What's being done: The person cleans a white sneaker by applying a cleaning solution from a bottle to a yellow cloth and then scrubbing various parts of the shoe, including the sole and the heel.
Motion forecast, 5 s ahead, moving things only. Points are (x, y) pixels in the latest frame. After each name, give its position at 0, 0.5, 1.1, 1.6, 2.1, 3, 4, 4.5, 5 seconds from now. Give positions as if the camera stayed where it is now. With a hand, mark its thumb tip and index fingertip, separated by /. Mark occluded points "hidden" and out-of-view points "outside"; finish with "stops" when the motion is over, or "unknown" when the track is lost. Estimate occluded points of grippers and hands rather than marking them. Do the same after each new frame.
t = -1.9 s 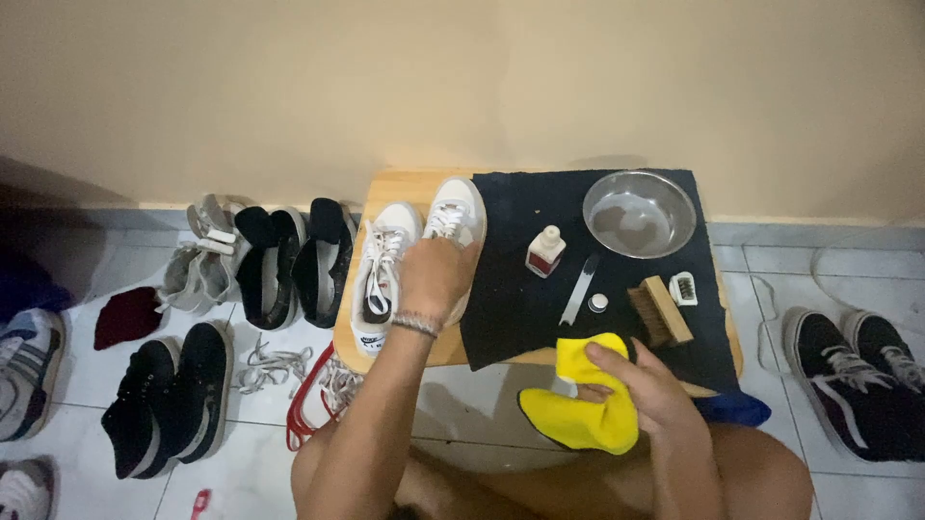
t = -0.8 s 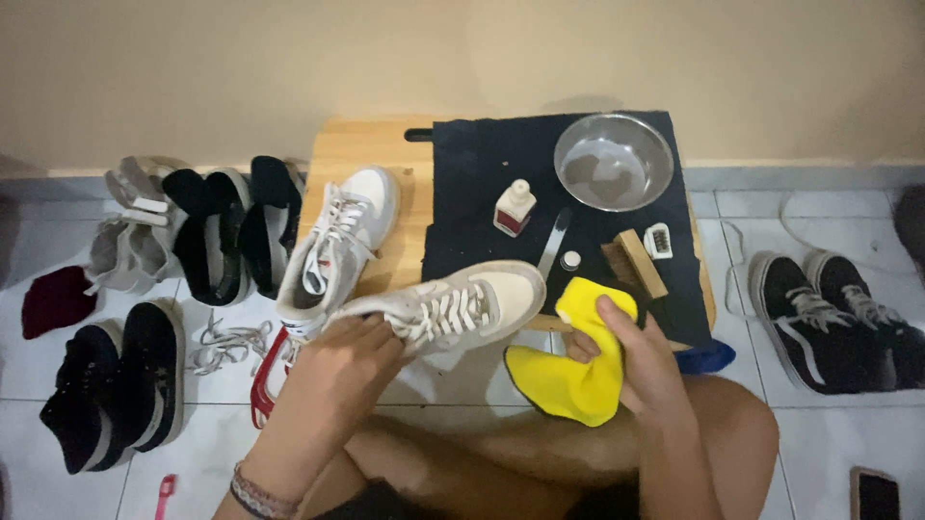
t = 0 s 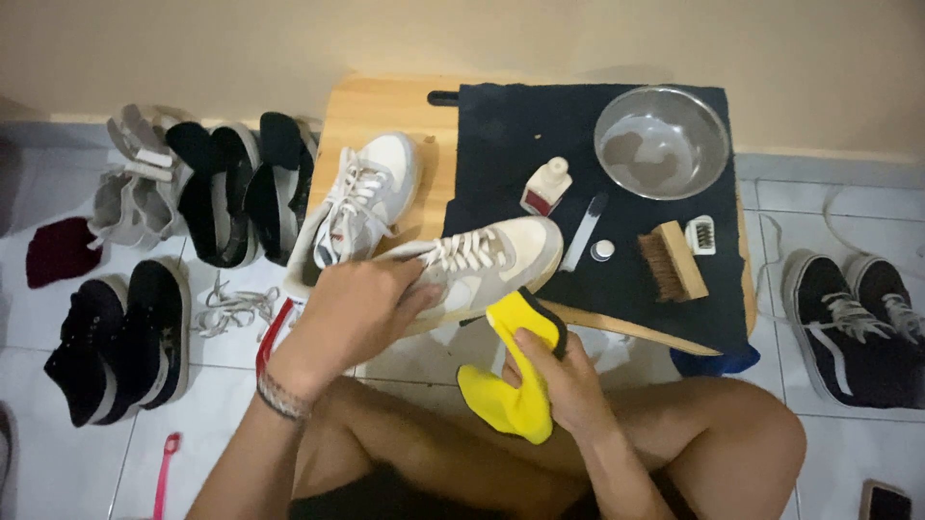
white and grey sneaker: (465, 266) (454, 263) stops
yellow cleaning cloth: (520, 368) (488, 344) (471, 347) (468, 347) (478, 341) stops
left hand: (437, 293)/(406, 293) (425, 275)/(411, 290) (424, 278)/(411, 290) (431, 277)/(402, 289) (420, 274)/(406, 287) (421, 283)/(415, 287) (432, 277)/(411, 291) (435, 273)/(411, 288) (427, 278)/(414, 295)
right hand: (515, 338)/(514, 338) (487, 302)/(484, 325) (479, 321)/(479, 330) (472, 328)/(471, 342) (487, 304)/(479, 319) (476, 286)/(475, 317) (480, 317)/(480, 337) (480, 324)/(482, 333) (483, 300)/(479, 288)

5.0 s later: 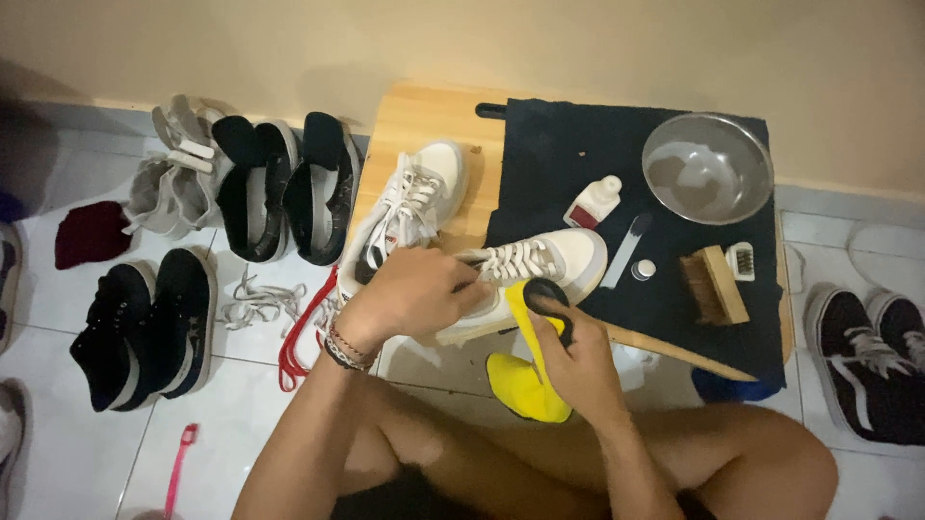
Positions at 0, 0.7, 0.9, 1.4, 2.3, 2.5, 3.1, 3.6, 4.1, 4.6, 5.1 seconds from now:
white and grey sneaker: (509, 270) (507, 272) (509, 275) (509, 276) (515, 278) (513, 277) (515, 279) (521, 275) stops
yellow cleaning cloth: (532, 351) (536, 347) (529, 347) (538, 358) (526, 362) (531, 366) (516, 366) (508, 338) (494, 351) (480, 364) (455, 369)
left hand: (484, 286)/(465, 302) (482, 292)/(462, 306) (484, 292)/(464, 305) (489, 297)/(457, 309) (491, 299)/(465, 312) (490, 299)/(466, 311) (493, 296)/(457, 308) (499, 292)/(462, 308) stops
right hand: (534, 312)/(526, 300) (540, 314)/(525, 305) (540, 317)/(528, 306) (536, 326)/(530, 340) (530, 328)/(517, 325) (541, 332)/(528, 332) (528, 345)/(517, 325) (505, 369)/(510, 335) (492, 381)/(497, 343) (481, 378)/(484, 355) (453, 391)/(451, 370)

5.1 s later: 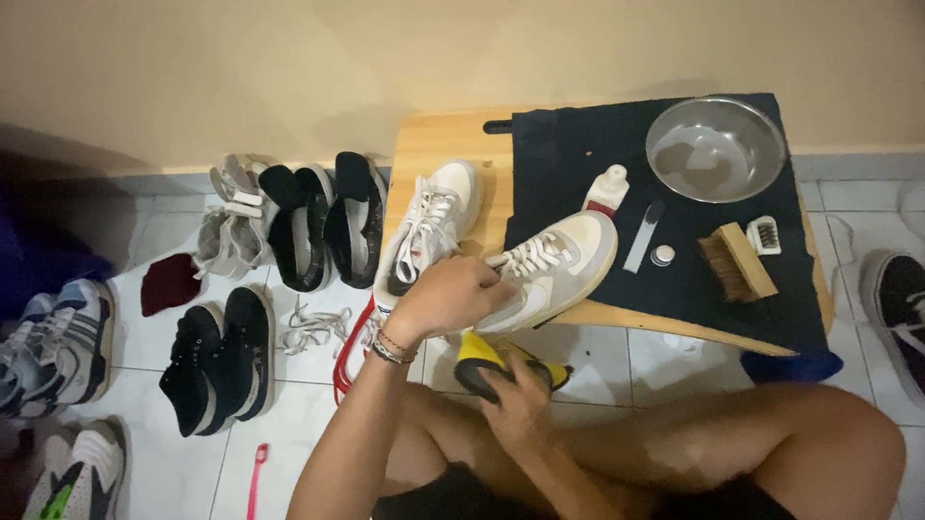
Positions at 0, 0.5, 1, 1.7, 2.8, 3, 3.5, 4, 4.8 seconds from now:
yellow cleaning cloth: (487, 367) (519, 358) (497, 363) (526, 357) (542, 332) (544, 330) (553, 337) (546, 335) (544, 327)
right hand: (488, 388)/(483, 367) (523, 366)/(525, 344) (491, 385)/(494, 356) (536, 358)/(539, 329) (545, 339)/(545, 305) (548, 344)/(545, 316) (558, 337)/(554, 302) (549, 340)/(546, 308) (550, 338)/(540, 318)

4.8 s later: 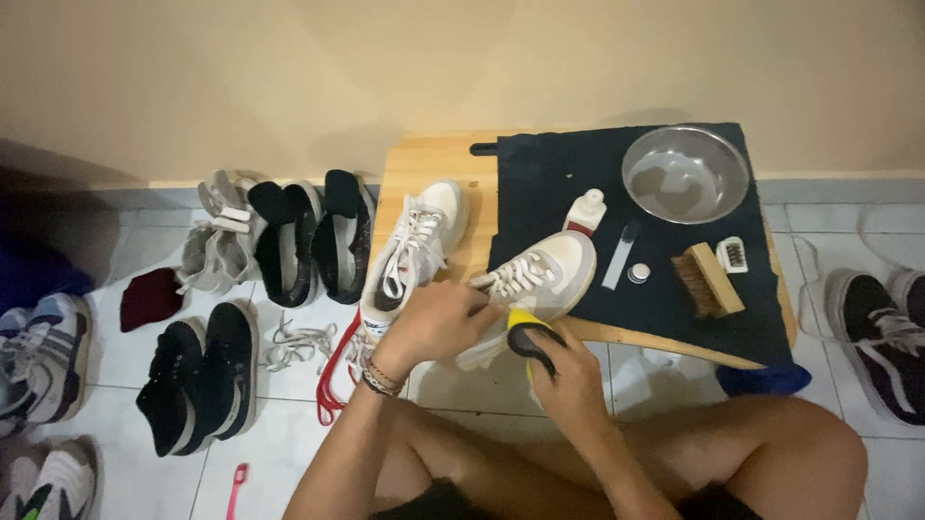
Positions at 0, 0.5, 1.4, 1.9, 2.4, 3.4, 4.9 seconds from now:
yellow cleaning cloth: (528, 341) (537, 349) (538, 345) (535, 352) (534, 355) (497, 375) (508, 359)
right hand: (534, 352)/(524, 332) (545, 359)/(539, 325) (541, 354)/(536, 326) (544, 352)/(537, 323) (537, 341)/(528, 321) (502, 399)/(495, 372) (502, 375)/(508, 350)

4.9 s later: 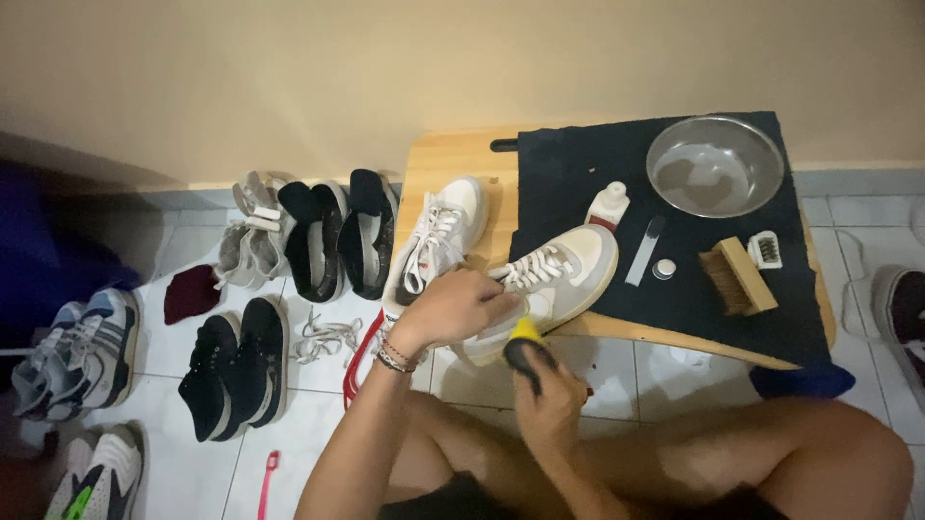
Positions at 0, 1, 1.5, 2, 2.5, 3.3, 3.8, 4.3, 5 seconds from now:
white and grey sneaker: (539, 283) (522, 330) (539, 326) (493, 305) (529, 317) (546, 354) (533, 335) (533, 344) (537, 334)
yellow cleaning cloth: (526, 354) (602, 429) (600, 446) (595, 420) (627, 383) (662, 341) (625, 427) (616, 444) (633, 446)
left hand: (517, 298)/(481, 317) (472, 367)/(450, 402) (465, 388)/(442, 421) (476, 335)/(449, 381) (498, 327)/(499, 373) (534, 407)/(528, 429) (536, 409)/(561, 377) (533, 435)/(561, 401) (548, 431)/(573, 408)
right hand: (520, 370)/(526, 345) (605, 395)/(617, 439) (623, 429)/(621, 485) (592, 377)/(600, 425) (646, 349)/(625, 383) (671, 276)/(648, 291) (622, 422)/(642, 405) (600, 450)/(638, 450) (629, 464)/(650, 438)

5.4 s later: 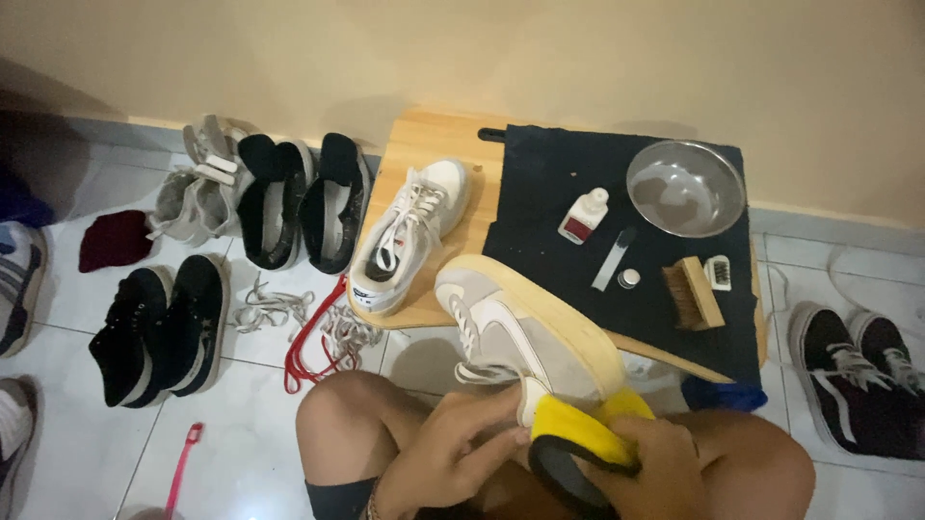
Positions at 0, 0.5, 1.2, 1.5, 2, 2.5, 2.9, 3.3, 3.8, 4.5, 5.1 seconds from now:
white and grey sneaker: (526, 332) (530, 328) (521, 320) (520, 319) (522, 320) (522, 320) (528, 315) (522, 318) stops
yellow cleaning cloth: (581, 441) (578, 446) (573, 439) (568, 437) (560, 438) (562, 430) (554, 406) (619, 427) (560, 410) (555, 421) (530, 405)
left hand: (528, 430)/(539, 422) (534, 423)/(543, 412) (485, 411)/(541, 355) (474, 409)/(540, 356) (476, 407)/(531, 363) (478, 413)/(537, 364) (493, 413)/(557, 390) (476, 394)/(543, 365) (450, 415)/(547, 393) (388, 397)/(484, 352) (360, 365)/(492, 315)
right hand: (568, 451)/(588, 432) (573, 466)/(588, 448) (557, 459)/(584, 461) (549, 455)/(572, 457) (543, 468)/(567, 458) (558, 452)/(581, 425) (577, 446)/(546, 392) (622, 415)/(590, 419) (560, 441)/(554, 406) (539, 434)/(589, 346) (504, 415)/(524, 421)

